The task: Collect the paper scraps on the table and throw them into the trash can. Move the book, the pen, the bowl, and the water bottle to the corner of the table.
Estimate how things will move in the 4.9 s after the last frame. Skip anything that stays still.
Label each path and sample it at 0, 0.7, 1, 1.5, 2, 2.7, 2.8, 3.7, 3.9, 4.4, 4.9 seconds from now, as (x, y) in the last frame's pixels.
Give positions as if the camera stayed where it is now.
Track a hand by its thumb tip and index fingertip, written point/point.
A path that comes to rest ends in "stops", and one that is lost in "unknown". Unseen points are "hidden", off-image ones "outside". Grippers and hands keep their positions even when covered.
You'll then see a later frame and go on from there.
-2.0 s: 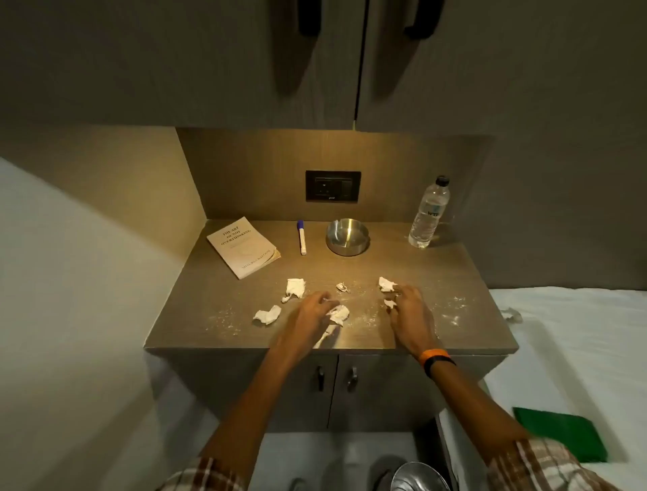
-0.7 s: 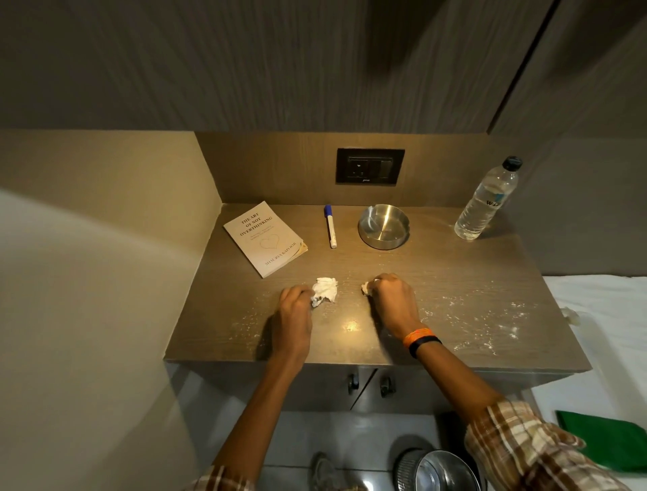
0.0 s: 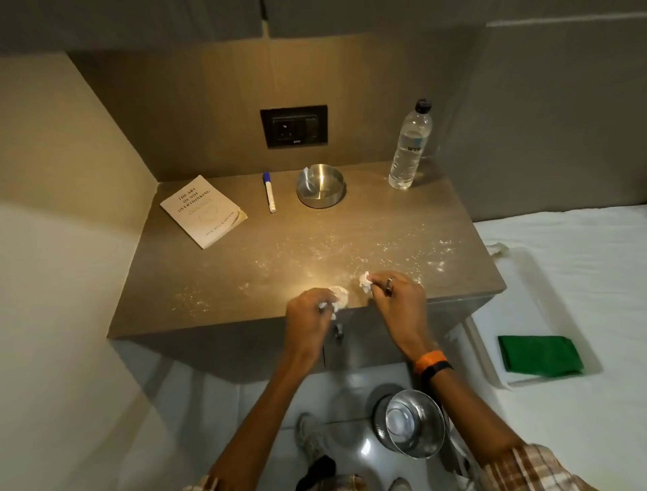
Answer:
crumpled white paper scraps: (338, 298) (411, 419) (401, 423) hidden hidden hidden hidden hidden hidden hidden hidden
crumpled white paper scraps: (365, 282) (427, 421) (421, 420) hidden hidden hidden hidden hidden hidden hidden hidden
white paperback book: (203, 212) (203, 212) (203, 212) (203, 212) (203, 212) (196, 206) (183, 206) (176, 213) stops
white marker pen with blue cap: (269, 192) (269, 192) (269, 192) (269, 192) (269, 192) (269, 192) (269, 192) (265, 186) (269, 189) (238, 185) (150, 195)
small steel bowl: (320, 186) (320, 186) (320, 186) (320, 186) (320, 186) (320, 186) (320, 186) (320, 186) (318, 183) (281, 188) (192, 195)
left hand: (329, 308)/(335, 298) (406, 422)/(412, 418) (403, 430)/(402, 417) (424, 416)/(410, 376) (343, 306)/(311, 264) (198, 241)/(197, 224) (180, 243)/(180, 224) (241, 216)/(243, 196) (275, 211)/(273, 194) (237, 201)/(236, 200) (157, 222)/(149, 212)
right hand: (376, 286)/(370, 278) (432, 421)/(424, 416) (422, 427)/(419, 419) (422, 411)/(434, 377) (347, 301)/(366, 251) (226, 223)/(223, 223) (211, 226)/(208, 226) (258, 201)/(264, 196) (298, 205)/(314, 198) (273, 211)/(289, 210) (192, 209)/(199, 211)

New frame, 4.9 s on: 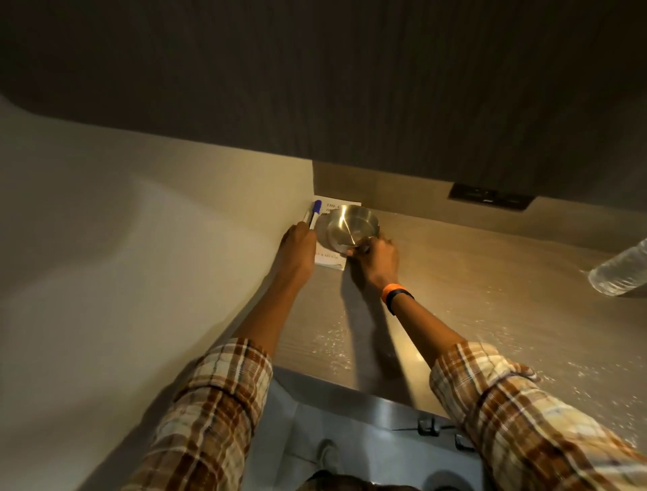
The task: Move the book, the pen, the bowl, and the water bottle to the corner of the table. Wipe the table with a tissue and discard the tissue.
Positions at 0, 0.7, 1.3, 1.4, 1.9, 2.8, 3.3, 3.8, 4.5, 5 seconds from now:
small steel bowl: (353, 229) (337, 214) stops
clear water bottle with black cap: (622, 269) (622, 269) (622, 269) (622, 269) (554, 238) (386, 209) stops
left hand: (314, 248)/(309, 235) (347, 251)/(332, 225) (555, 297)/(551, 248) (606, 287)/(606, 236) (546, 252)/(550, 206) (379, 219)/(368, 187) (507, 307)/(491, 268) outside outside outside
right hand: (354, 246)/(357, 248) (360, 244)/(381, 219) (631, 282)/outside outside (549, 258)/(561, 236) (392, 225)/(401, 208) (510, 307)/(539, 291) outside outside outside

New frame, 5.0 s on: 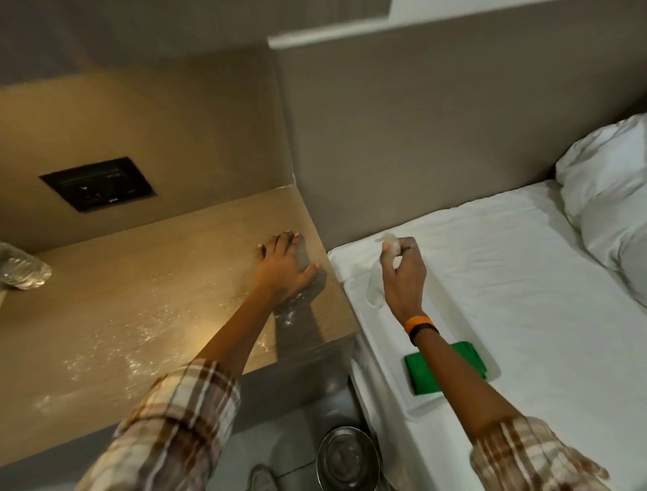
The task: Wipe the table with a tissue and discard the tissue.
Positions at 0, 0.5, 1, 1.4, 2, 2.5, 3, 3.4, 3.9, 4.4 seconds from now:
clear spray bottle: (381, 271) (261, 387) (53, 485) (42, 385) (101, 347) (187, 417) (215, 304) (323, 353) (378, 299) (373, 278)
left hand: (314, 264)/(295, 237) (224, 293)/(198, 261) outside outside outside (79, 329)/(77, 299) (138, 314)/(134, 288) (204, 299)/(195, 274) (312, 271)/(294, 243) (321, 259)/(303, 233)
right hand: (387, 241)/(385, 248) (231, 315)/(222, 319) outside/(1, 431) outside (36, 279)/(65, 306) (118, 349)/(146, 373) (178, 234)/(186, 262) (294, 278)/(300, 303) (365, 236)/(362, 256) (371, 263)/(373, 262)

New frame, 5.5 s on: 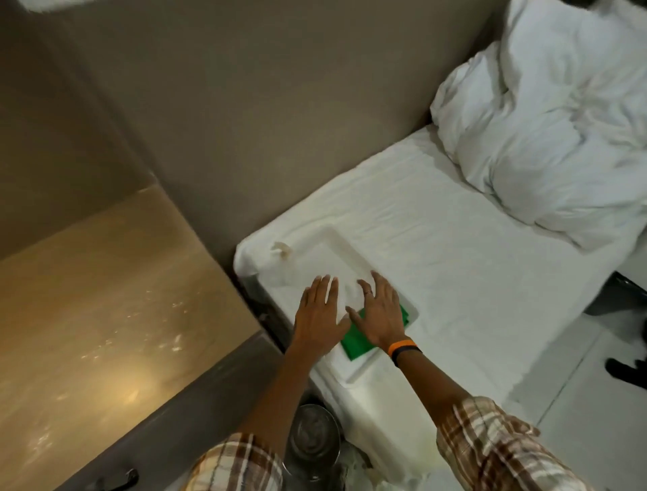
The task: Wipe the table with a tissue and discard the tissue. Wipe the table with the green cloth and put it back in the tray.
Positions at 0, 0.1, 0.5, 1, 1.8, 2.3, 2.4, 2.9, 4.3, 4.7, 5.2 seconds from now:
folded green cloth: (370, 332) (370, 332) (367, 330) (355, 316) (175, 339) (175, 307) (162, 281) (84, 290) (119, 358) (42, 374) (15, 326)
left hand: (348, 312)/(333, 279) (351, 325)/(341, 292) (351, 334)/(347, 318) (327, 304)/(330, 300) (122, 352)/(126, 352) (13, 304)/(5, 287) (8, 303)/outside (10, 303)/outside (10, 304)/outside (48, 341)/(47, 305) (41, 299)/(16, 271)
right hand: (347, 307)/(362, 282) (361, 312)/(374, 291) (375, 321)/(382, 299) (361, 302)/(365, 309) (179, 293)/(186, 257) (144, 294)/(182, 264) (136, 272)/(171, 246) (82, 288)/(74, 257) (77, 358)/(108, 315) (85, 325)/(103, 288) (110, 320)/(145, 288)

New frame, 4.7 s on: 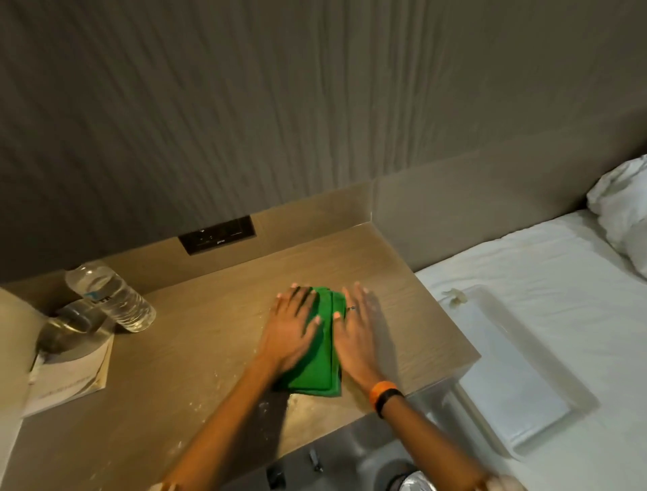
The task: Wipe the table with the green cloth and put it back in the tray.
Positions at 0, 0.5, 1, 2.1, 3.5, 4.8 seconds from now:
folded green cloth: (314, 341) (288, 302) (271, 338) (223, 422) (108, 477) outside
left hand: (318, 318)/(310, 292) (302, 287)/(287, 263) (291, 322)/(266, 302) (170, 403)/(167, 367) (135, 440)/(133, 398) outside
right hand: (343, 314)/(353, 289) (358, 315)/(373, 297) (348, 320)/(369, 294) (188, 414)/(194, 377) (177, 398)/(190, 364) (216, 446)/(187, 459)

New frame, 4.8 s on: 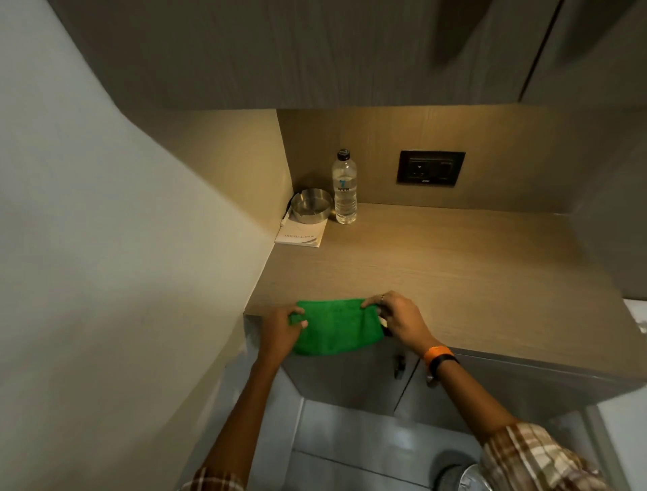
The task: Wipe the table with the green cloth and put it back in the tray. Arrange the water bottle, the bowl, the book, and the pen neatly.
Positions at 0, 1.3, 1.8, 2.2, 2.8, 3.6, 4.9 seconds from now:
clear water bottle with black cap: (345, 188) (345, 188) (345, 188) (345, 188) (345, 188) (422, 202) (557, 202)
folded green cloth: (336, 326) outside outside outside hidden hidden hidden
left hand: (309, 324)/(304, 313) outside outside outside (379, 246)/(363, 211) (430, 222)/(419, 204) (489, 246)/(476, 225)
right hand: (386, 310)/(368, 307) outside outside outside (390, 236)/(408, 208) (430, 219)/(432, 206) (498, 255)/(512, 233)

